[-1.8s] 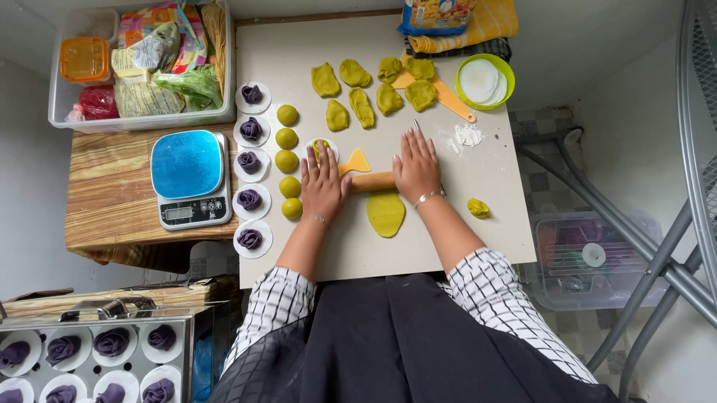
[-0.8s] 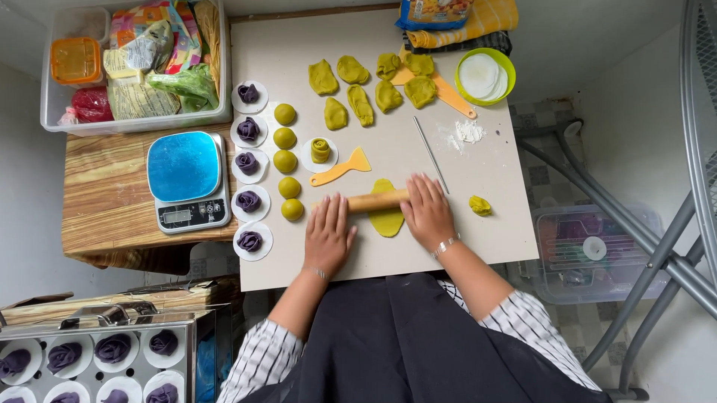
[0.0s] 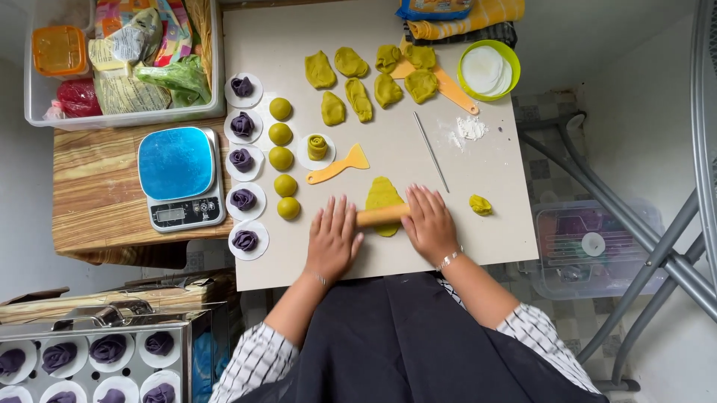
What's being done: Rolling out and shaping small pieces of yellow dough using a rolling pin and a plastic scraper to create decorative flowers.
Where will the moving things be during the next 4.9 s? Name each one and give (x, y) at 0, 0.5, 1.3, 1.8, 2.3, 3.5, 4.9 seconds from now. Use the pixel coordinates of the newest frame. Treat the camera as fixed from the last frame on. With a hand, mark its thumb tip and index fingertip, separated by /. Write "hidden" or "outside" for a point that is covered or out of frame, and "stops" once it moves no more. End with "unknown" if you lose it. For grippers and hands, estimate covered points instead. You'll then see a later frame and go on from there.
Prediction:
wooden rolling pin: (381, 215) (377, 196) (378, 199) (379, 208) (382, 229) (384, 219) (382, 234)
left hand: (362, 234)/(353, 206) (353, 188)/(343, 165) (353, 198)/(343, 174) (356, 220)/(345, 191) (354, 258)/(352, 230) (364, 241)/(346, 210) (354, 264)/(348, 240)
right hand: (402, 218)/(406, 192) (396, 173)/(403, 151) (400, 183)/(406, 158) (406, 205)/(413, 177) (415, 251)/(420, 221) (411, 237)/(417, 200) (419, 226)/(419, 204)

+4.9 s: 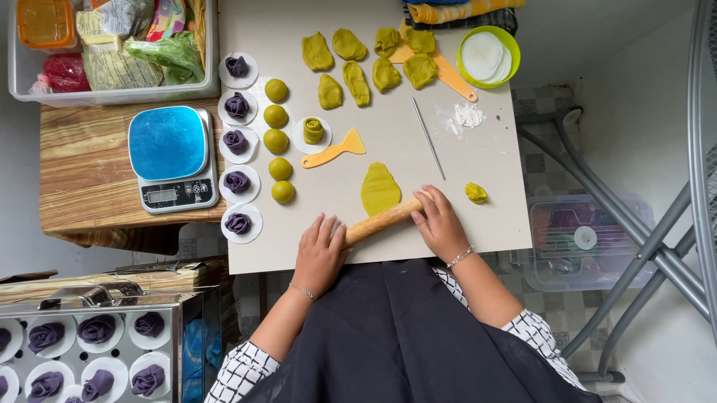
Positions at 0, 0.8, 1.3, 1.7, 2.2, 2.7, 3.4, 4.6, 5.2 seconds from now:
wooden rolling pin: (379, 222) (377, 213) (379, 198) (378, 202) (378, 215) (378, 190) (377, 191) (375, 194) (374, 208)
left hand: (349, 251)/(344, 226) (351, 222)/(341, 198) (353, 193)/(334, 168) (354, 201)/(337, 171) (359, 232)/(341, 200) (355, 181)/(336, 152) (353, 185)/(337, 157) (351, 196)/(337, 168) (355, 229)/(341, 196)
right hand: (415, 215)/(416, 193) (407, 214)/(410, 193) (409, 178)/(411, 157) (409, 189)/(415, 165) (407, 217)/(414, 191) (401, 169)/(407, 146) (401, 172)/(407, 150) (403, 178)/(409, 156) (403, 210)/(412, 183)

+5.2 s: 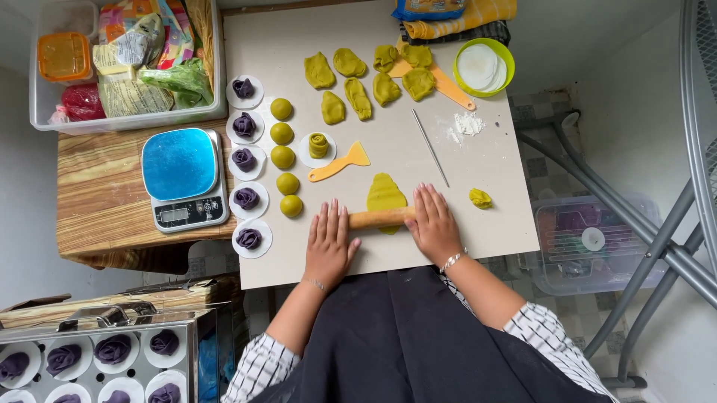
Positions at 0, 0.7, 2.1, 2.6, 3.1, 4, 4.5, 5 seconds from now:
wooden rolling pin: (379, 218) (379, 219) (377, 214) (373, 197) (373, 189) (373, 201) (374, 189) (373, 197)
left hand: (360, 240)/(345, 209) (360, 243)/(344, 213) (359, 243)/(344, 213) (357, 211)/(339, 184) (356, 193)/(336, 167) (359, 219)/(339, 189) (358, 191)/(337, 166) (359, 216)/(339, 186)
right hand: (407, 219)/(414, 192) (408, 221)/(414, 195) (408, 218)/(413, 192) (398, 184)/(404, 161) (395, 166)/(403, 145) (399, 194)/(406, 171) (398, 168)/(405, 148) (398, 192)/(408, 166)

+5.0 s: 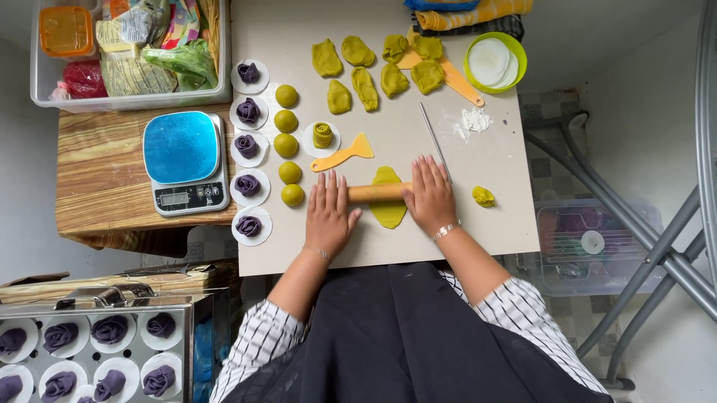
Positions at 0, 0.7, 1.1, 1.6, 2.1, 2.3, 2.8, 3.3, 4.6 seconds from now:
wooden rolling pin: (376, 193) (378, 193) (377, 193) (377, 175) (378, 190) (376, 173) (376, 186) (377, 187) (385, 207)
left hand: (362, 211)/(343, 179) (364, 219)/(348, 185) (363, 216)/(344, 184) (357, 177)/(337, 150) (358, 220)/(343, 189) (354, 178)/(335, 153) (359, 217)/(340, 185) (359, 222)/(339, 189) (356, 192)/(344, 171)
right hand: (402, 189)/(413, 163) (407, 192)/(415, 166) (406, 189)/(414, 167) (402, 149)/(414, 125) (403, 190)/(414, 166) (399, 150)/(408, 131) (404, 185)/(412, 161) (405, 188)/(412, 164) (411, 208)/(414, 184)

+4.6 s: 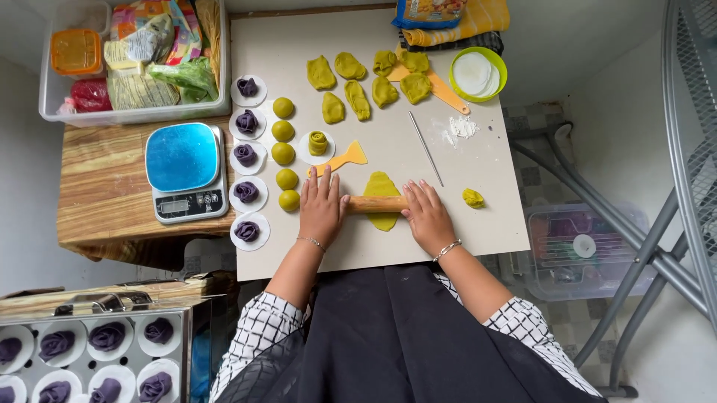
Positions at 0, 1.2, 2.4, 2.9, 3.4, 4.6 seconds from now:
wooden rolling pin: (375, 205) (416, 171) (410, 172) stops
orange plastic scraper: (341, 160) (341, 160) (321, 181) (409, 158) (384, 143) (372, 153)
left hand: (349, 196)/(337, 177) (377, 249)/(385, 225) (352, 236)/(348, 211) (352, 236)/(349, 212) (352, 237)/(349, 212) (369, 241)/(372, 214)
right hand: (402, 211)/(404, 187) (430, 214)/(445, 204) (322, 175)/(318, 174) (412, 159)/(417, 156) (394, 129)/(396, 117) (374, 137)/(370, 127)

